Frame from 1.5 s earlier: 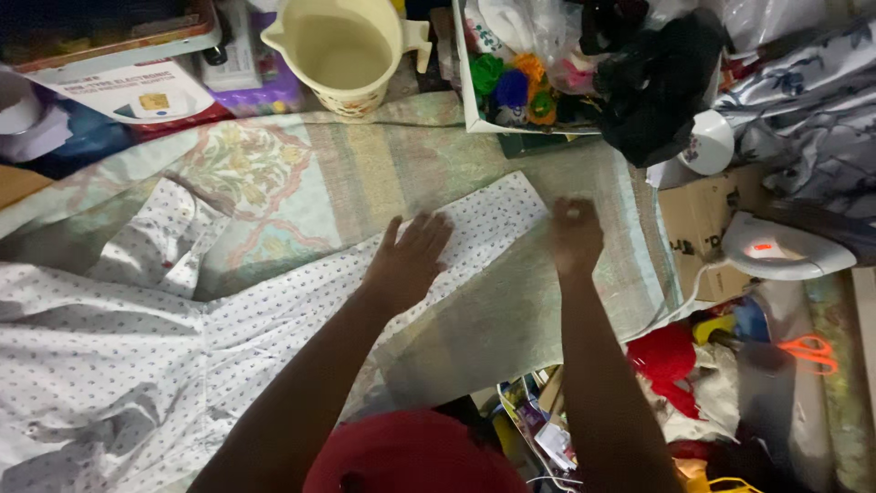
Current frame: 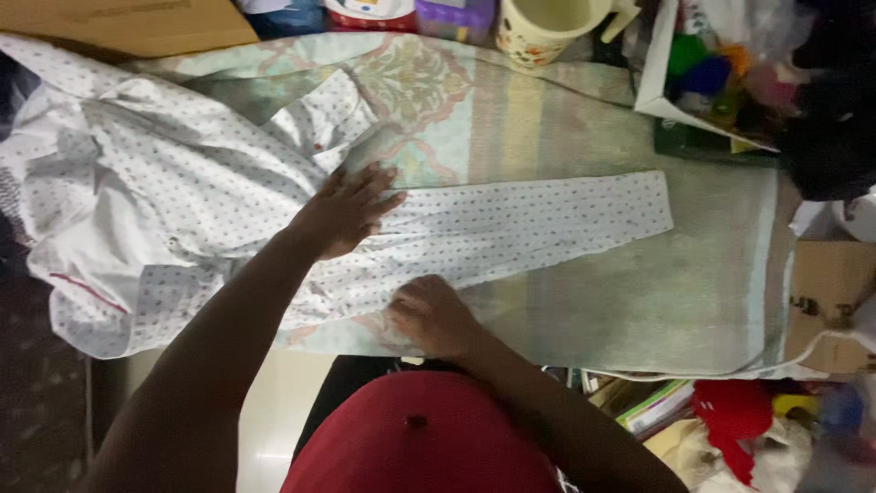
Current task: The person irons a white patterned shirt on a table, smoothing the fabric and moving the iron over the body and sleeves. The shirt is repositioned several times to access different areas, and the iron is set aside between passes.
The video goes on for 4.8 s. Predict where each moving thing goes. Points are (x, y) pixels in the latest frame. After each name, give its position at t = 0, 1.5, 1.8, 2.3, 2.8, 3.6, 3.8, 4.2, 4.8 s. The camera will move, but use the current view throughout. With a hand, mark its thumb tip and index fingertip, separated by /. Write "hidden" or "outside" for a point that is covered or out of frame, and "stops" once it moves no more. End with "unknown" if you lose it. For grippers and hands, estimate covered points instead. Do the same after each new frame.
white patterned shirt: (253, 230) (270, 222) (286, 227) stops
left hand: (375, 231)/(401, 195) (388, 246)/(403, 191) (425, 253)/(442, 198) (483, 269)/(519, 231) (484, 292)/(517, 258) (533, 248)/(556, 210) (532, 255)/(555, 217) (520, 264)/(549, 226) (424, 294)/(425, 234)
right hand: (399, 321)/(405, 317) (447, 270)/(474, 228) (546, 257)/(557, 240) (561, 266)/(560, 265) (664, 175)/(665, 185) (603, 193)/(619, 162) (617, 188)/(637, 159) (613, 198)/(630, 162) (537, 212)/(559, 169)

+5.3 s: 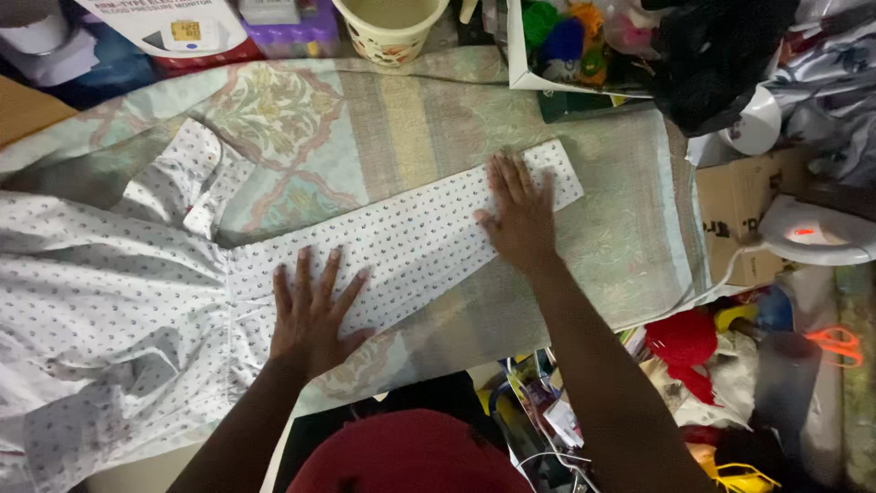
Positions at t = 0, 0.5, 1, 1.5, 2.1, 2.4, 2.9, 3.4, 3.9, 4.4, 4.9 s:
white and blue clothes iron: (820, 233) (820, 233) (820, 233) (820, 233) (820, 233) (820, 233) (820, 233) (745, 247) (390, 265) (330, 274) (307, 320)
white patterned shirt: (192, 304) (201, 310) (206, 313) (174, 287) stops
left hand: (377, 330)/(366, 265) (470, 282)/(481, 232) (490, 278)/(514, 241) (493, 282)/(510, 244) (415, 269)/(391, 211) (382, 300)/(359, 240) (336, 323)/(309, 267) (331, 326)/(305, 270) (313, 344)/(280, 279) (272, 295)/(258, 247) (247, 290)/(241, 245)
right hand: (471, 215)/(488, 159) (577, 197)/(588, 187) (569, 181)/(575, 175) (494, 195)/(502, 155) (485, 219)/(497, 158) (498, 217)/(516, 158) (782, 249)/(819, 264) (755, 249)/(767, 251) (387, 246)/(393, 261) (322, 272)/(341, 287) (290, 289)/(313, 300)

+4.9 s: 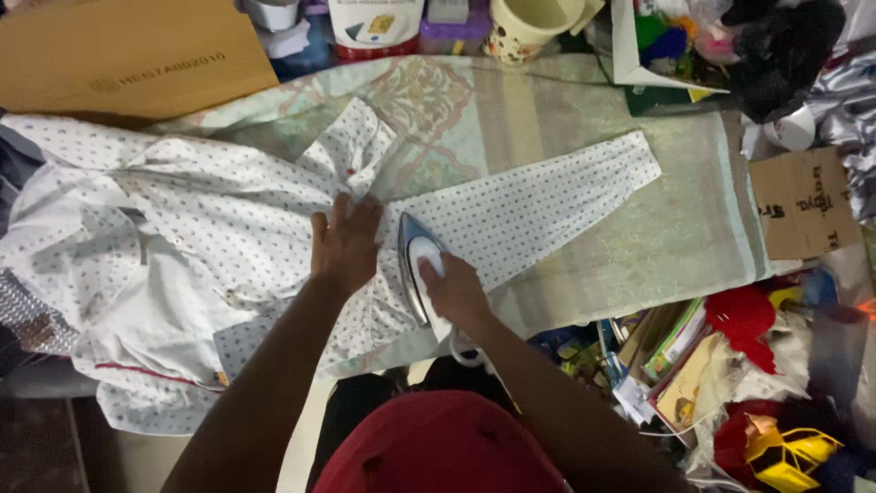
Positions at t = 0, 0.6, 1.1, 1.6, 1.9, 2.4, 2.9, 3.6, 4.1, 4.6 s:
white and blue clothes iron: (424, 271) (401, 248) (397, 279) (394, 278) (392, 281) (385, 272) (390, 251) (421, 233) (449, 240) (457, 243)
left hand: (375, 242)/(377, 201) (358, 236)/(372, 195) (357, 218)/(368, 192) (359, 220)/(365, 195) (361, 230)/(365, 192) (355, 231)/(363, 194) (356, 237)/(365, 197) (362, 237)/(368, 196) (357, 234)/(363, 194) (352, 227)/(362, 193)
right hand: (418, 240)/(430, 254) (400, 247)/(413, 271) (392, 256)/(397, 275) (389, 254)/(397, 275) (384, 253)/(394, 271) (380, 253)/(389, 274) (389, 255)/(395, 272) (424, 226)/(432, 240) (447, 221)/(455, 245) (453, 214)/(456, 240)

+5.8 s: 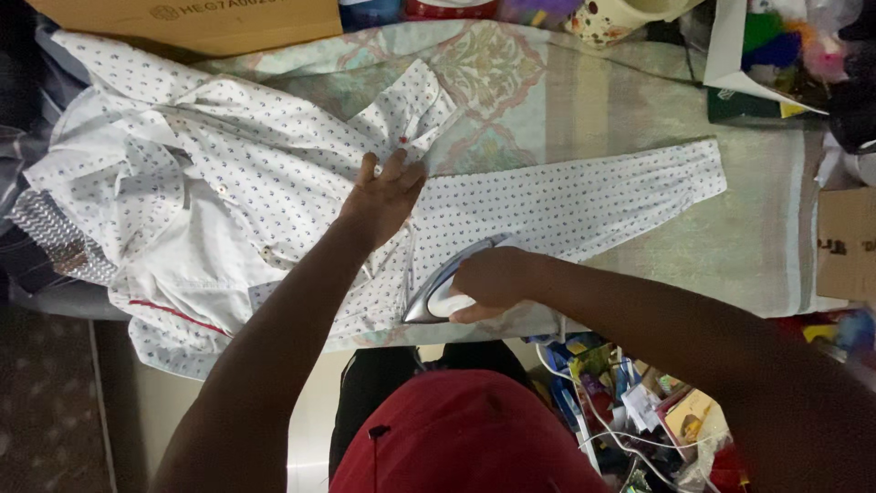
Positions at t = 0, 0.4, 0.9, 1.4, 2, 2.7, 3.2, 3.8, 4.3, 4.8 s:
white and blue clothes iron: (454, 285) (448, 292) (538, 235) (529, 228) (616, 223) (576, 240) (554, 216) (648, 212) (684, 230) (656, 210)
left hand: (404, 201)/(416, 177) (413, 204)/(425, 177) (480, 261)/(479, 212) (490, 266)/(484, 210) (512, 237)/(506, 181) (509, 237)/(502, 177) (507, 261)/(496, 183) (511, 273)/(508, 177) stops
right hand: (461, 320)/(468, 301) (455, 332)/(469, 306) (545, 218)/(538, 241) (532, 223)/(531, 244) (617, 198)/(614, 224) (572, 217)/(573, 229) (556, 214)/(558, 233) (661, 202)/(649, 224) (699, 195)/(687, 219) (661, 206)/(656, 235)

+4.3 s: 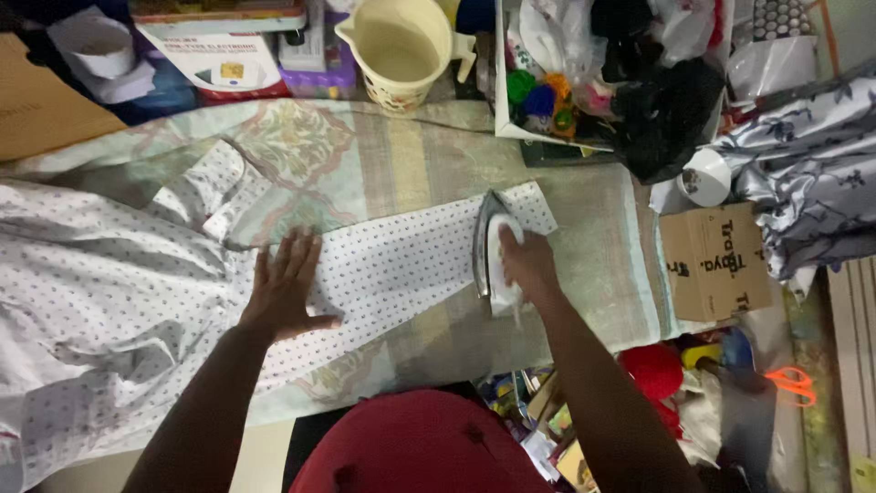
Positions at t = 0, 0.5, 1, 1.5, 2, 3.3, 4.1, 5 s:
white and blue clothes iron: (498, 251) (462, 238) (474, 264) (448, 240) (441, 244) (496, 231) (543, 237) (533, 213)
left hand: (338, 326)/(313, 236) (335, 329)/(313, 233) (338, 319)/(312, 236) (328, 298)/(306, 237) (331, 292)/(306, 237) (320, 300)/(301, 248) stops
right hand: (499, 216)/(502, 239) (463, 234)/(471, 260) (474, 231)/(476, 253) (447, 227)/(456, 254) (439, 231)/(445, 251) (493, 204)/(498, 232) (544, 217)/(552, 237) (536, 196)/(544, 215)

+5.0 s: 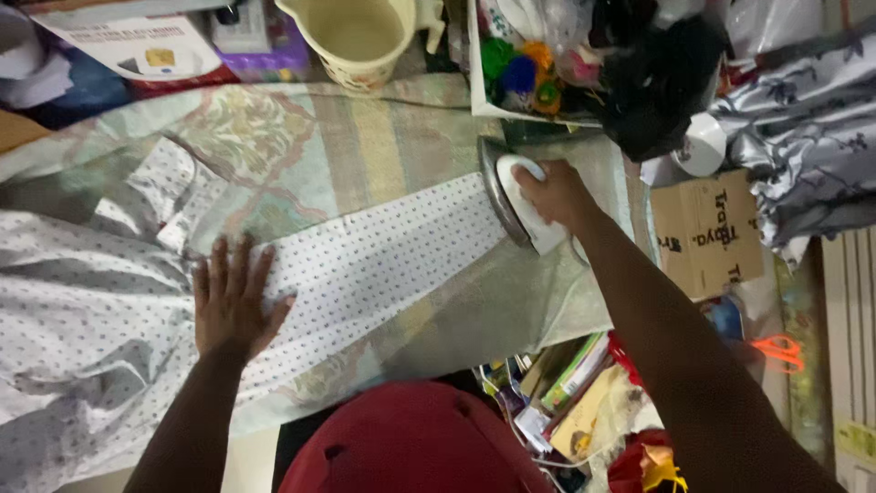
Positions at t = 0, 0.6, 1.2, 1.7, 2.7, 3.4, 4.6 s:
white and blue clothes iron: (517, 196) (473, 222) (470, 226) (437, 264) (366, 278) (357, 234) (334, 290)
left hand: (294, 298)/(269, 246) (293, 297)/(268, 245) (296, 302)/(272, 252) (288, 300)/(263, 249) (285, 303)/(259, 251) (243, 301)/(202, 249) (276, 318)/(253, 276)
right hand: (519, 178)/(529, 197) (476, 202)/(479, 233) (472, 207)/(478, 238) (432, 240)/(437, 246) (354, 266)/(375, 265) (359, 248)/(378, 234) (322, 287)/(333, 284)

